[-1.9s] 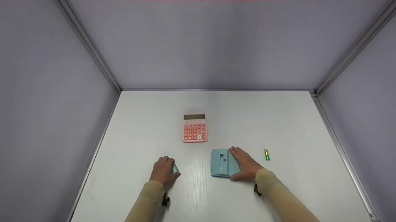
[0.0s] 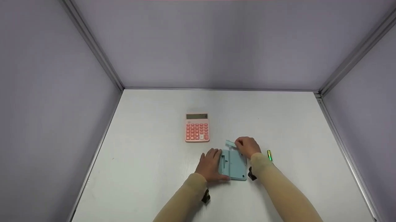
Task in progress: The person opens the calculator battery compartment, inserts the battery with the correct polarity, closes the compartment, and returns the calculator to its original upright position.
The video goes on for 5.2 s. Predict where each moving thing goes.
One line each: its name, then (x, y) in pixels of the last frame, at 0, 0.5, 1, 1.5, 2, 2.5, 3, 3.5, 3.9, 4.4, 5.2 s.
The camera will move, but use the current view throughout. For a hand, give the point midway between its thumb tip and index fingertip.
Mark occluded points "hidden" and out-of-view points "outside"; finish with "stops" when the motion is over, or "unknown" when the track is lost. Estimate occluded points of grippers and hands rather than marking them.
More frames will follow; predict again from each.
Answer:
green and gold battery: (270, 155) (270, 155) (270, 155) (270, 155) (270, 155) (270, 155) (270, 155) (270, 154) (270, 155) (270, 149) (267, 143)

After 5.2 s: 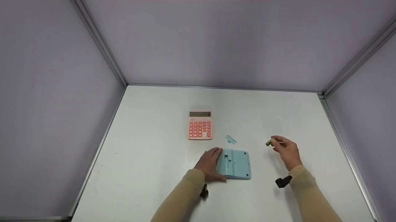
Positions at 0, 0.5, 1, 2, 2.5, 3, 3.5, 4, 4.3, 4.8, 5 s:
green and gold battery: (270, 142) (267, 138) (258, 143) (248, 153) (246, 154) (242, 157) (236, 161) (229, 163) (227, 164) (226, 163) hidden
right hand: (271, 139) (268, 137) (258, 144) (246, 154) (244, 155) (239, 158) (234, 161) (226, 163) stops

